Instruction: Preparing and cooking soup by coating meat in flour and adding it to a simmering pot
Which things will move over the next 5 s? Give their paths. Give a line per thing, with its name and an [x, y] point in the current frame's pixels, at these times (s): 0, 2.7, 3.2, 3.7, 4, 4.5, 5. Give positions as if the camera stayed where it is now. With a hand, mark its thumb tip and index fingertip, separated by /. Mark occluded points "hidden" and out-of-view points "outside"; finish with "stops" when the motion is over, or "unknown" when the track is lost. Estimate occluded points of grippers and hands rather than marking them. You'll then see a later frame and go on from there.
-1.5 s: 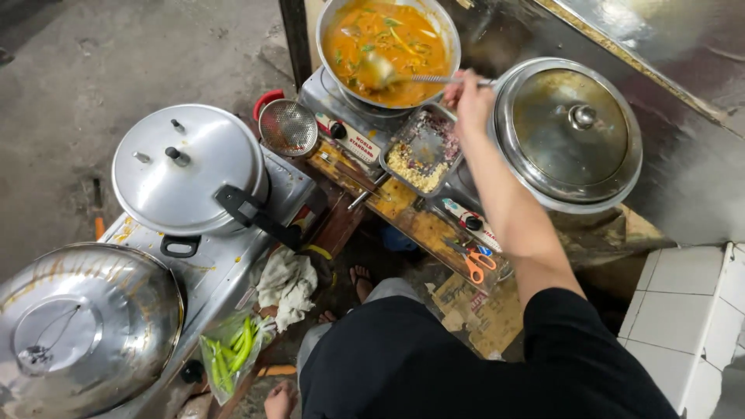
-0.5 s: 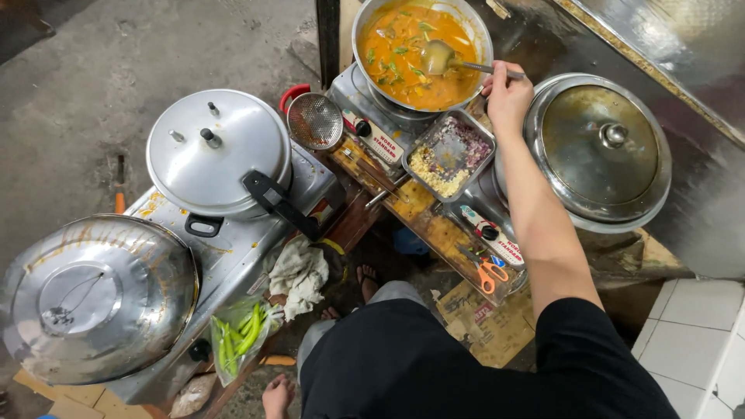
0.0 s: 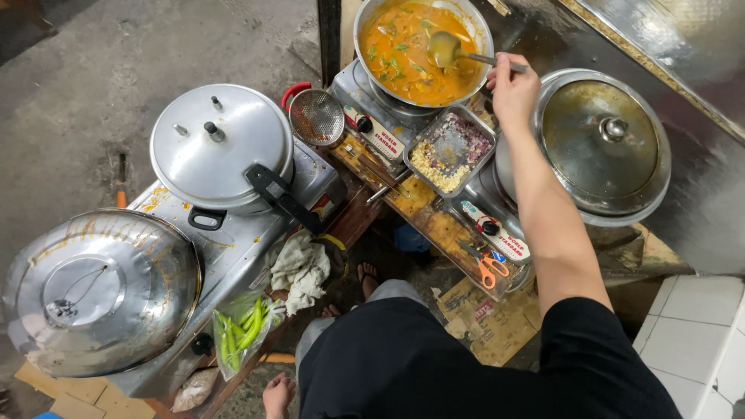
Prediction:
long-handled metal ladle: [473, 57] hidden hidden hidden [484, 124] [465, 185] [465, 185]
left hand: [286, 375]/[286, 372] [304, 391]/[297, 389] [283, 393]/[285, 388] [271, 405]/[269, 404] [266, 414]/[268, 412] [284, 345]/[283, 339] [304, 348]/[301, 344]

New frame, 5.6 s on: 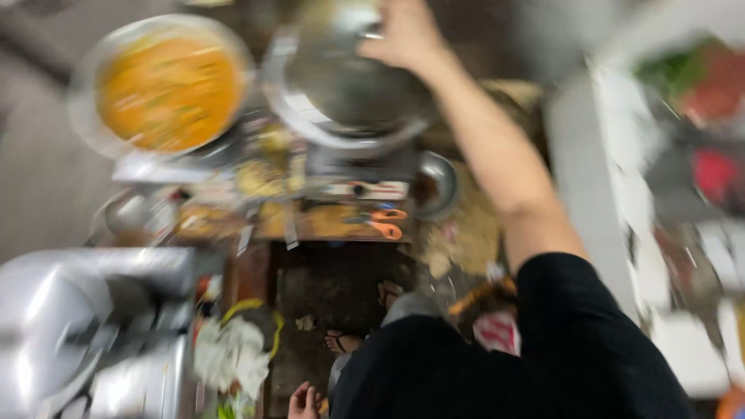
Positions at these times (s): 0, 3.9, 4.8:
left hand: [309, 383]/[307, 382] [137, 59]/[134, 64] unknown
right hand: [365, 46]/[379, 38] [451, 319]/[447, 309] [339, 240]/[329, 240]

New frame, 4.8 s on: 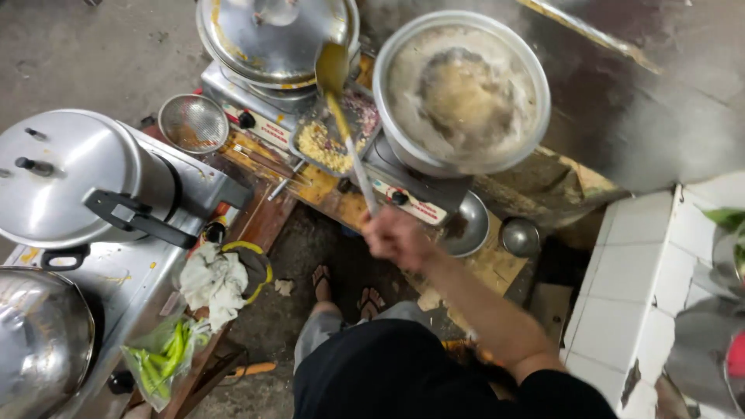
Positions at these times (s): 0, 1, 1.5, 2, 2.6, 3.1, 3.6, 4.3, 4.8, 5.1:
long-handled metal ladle: [349, 142] [471, 116] [520, 105] [489, 128] [477, 113] [490, 63] [512, 74] [510, 124] stops

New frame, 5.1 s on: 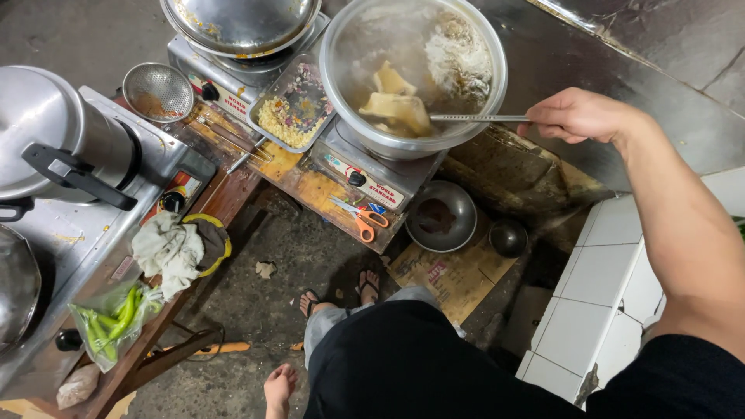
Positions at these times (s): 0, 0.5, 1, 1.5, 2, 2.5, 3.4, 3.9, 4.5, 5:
long-handled metal ladle: [475, 118] [478, 107] [486, 99] [485, 93] [499, 91] [504, 77] [490, 107] [466, 105] [504, 95] [500, 74]
left hand: [289, 361]/[290, 361] [291, 365]/[289, 369] [291, 360]/[293, 361] [293, 355]/[294, 356] [295, 344]/[297, 344] [342, 224]/[340, 220] [356, 183]/[349, 188] [263, 335]/[260, 348] [285, 353]/[285, 354] [259, 354]/[260, 371]
right hand: [526, 113]/[519, 137] [533, 106]/[525, 130] [536, 104]/[526, 124] [540, 104]/[525, 96] [528, 75]/[519, 87] [555, 73]/[547, 79] [516, 91]/[504, 99] [482, 120]/[477, 109] [546, 73]/[531, 86] [548, 99]/[542, 90]

